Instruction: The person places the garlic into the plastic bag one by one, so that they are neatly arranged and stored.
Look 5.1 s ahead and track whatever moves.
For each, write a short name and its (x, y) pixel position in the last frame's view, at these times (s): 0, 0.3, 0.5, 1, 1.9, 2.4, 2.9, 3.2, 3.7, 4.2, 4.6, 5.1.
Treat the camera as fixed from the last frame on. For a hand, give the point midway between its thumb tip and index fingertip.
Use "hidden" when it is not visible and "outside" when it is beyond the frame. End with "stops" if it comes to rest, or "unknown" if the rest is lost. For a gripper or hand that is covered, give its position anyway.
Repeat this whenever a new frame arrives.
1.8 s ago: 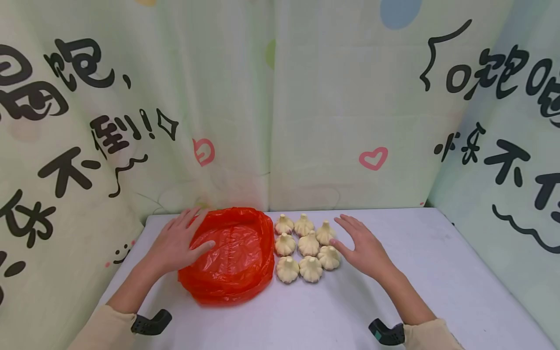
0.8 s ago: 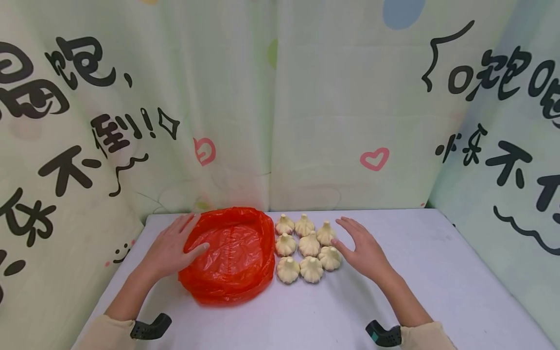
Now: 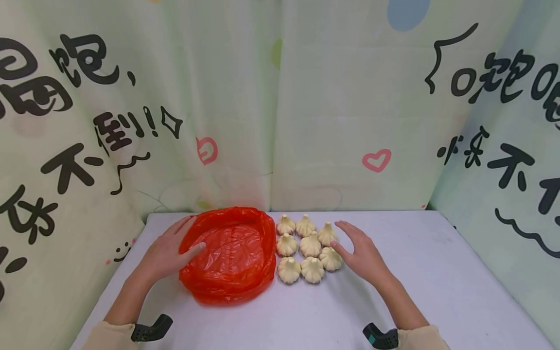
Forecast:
white garlic bulb: (331, 259) (331, 259) (331, 259) (331, 259) (331, 259) (331, 259) (331, 259) (330, 259) (331, 260) (331, 254) (328, 247) (318, 240)
left hand: (209, 231) (206, 231) (204, 232) (199, 232) (188, 235) (187, 238) (189, 241) (189, 242) (192, 244) stops
right hand: (340, 233) (339, 233) (339, 233) (338, 236) (337, 242) (337, 246) (337, 249) (337, 250) (337, 249) (340, 243) (336, 236) (326, 227)

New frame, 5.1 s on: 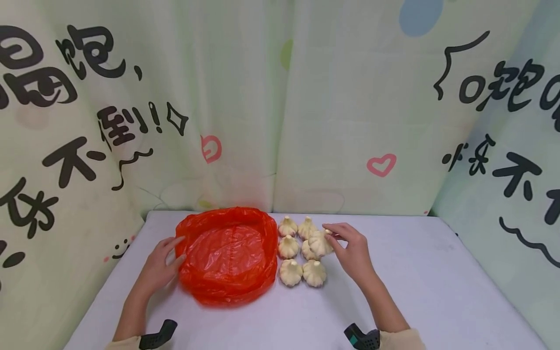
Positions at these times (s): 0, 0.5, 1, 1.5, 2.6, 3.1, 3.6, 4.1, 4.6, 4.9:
white garlic bulb: (321, 243) (306, 237) (291, 235) (280, 237) (266, 239) (262, 241) (258, 245) (255, 251) (255, 255) (255, 256)
right hand: (330, 230) (316, 226) (300, 225) (290, 226) (274, 228) (269, 229) (265, 233) (262, 239) (262, 243) (263, 245)

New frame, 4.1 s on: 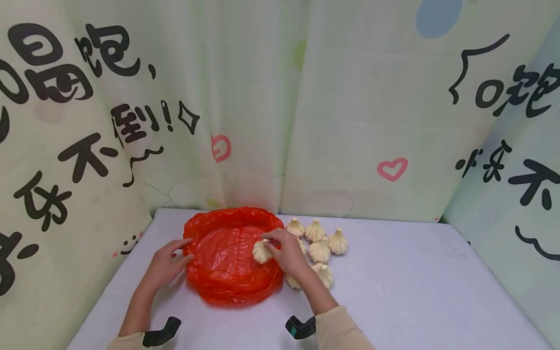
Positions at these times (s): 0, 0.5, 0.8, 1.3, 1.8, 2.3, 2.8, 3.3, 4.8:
right hand: (269, 240) (270, 244) (270, 246) (270, 245) (274, 243) (282, 241) (305, 239) (323, 243) (352, 240)

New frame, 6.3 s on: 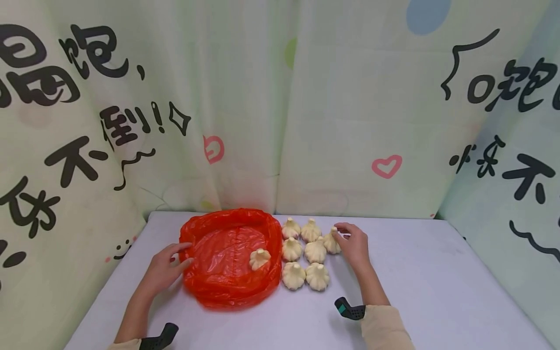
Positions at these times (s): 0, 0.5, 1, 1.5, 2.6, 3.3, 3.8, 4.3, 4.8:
white garlic bulb: (333, 242) (332, 242) (332, 239) (330, 234) (319, 226) (305, 227) (296, 227) (288, 229) (282, 229)
right hand: (341, 228) (340, 228) (341, 225) (339, 221) (329, 213) (315, 213) (307, 215) (300, 216) (293, 216)

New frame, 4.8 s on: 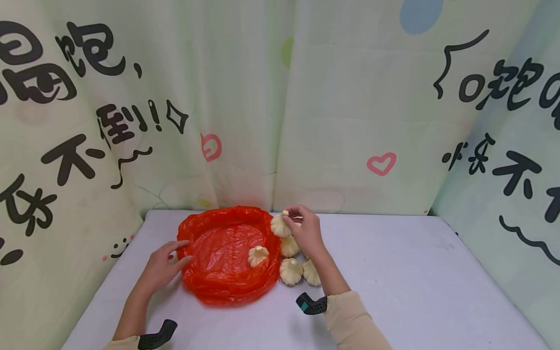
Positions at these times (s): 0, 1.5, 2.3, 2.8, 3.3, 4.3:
white garlic bulb: (281, 225) (266, 227) (260, 229) (260, 233) (260, 235) (258, 239)
right hand: (291, 213) (277, 216) (271, 219) (271, 222) (271, 225) (269, 229)

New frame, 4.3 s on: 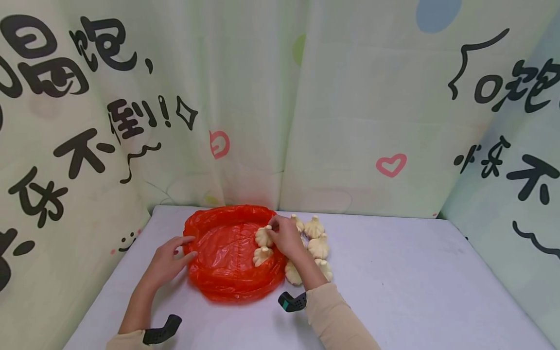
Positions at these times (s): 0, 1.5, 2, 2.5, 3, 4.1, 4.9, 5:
right hand: (275, 228) (284, 221) (292, 220) (302, 222) (308, 226) (321, 240) (326, 253) (326, 254)

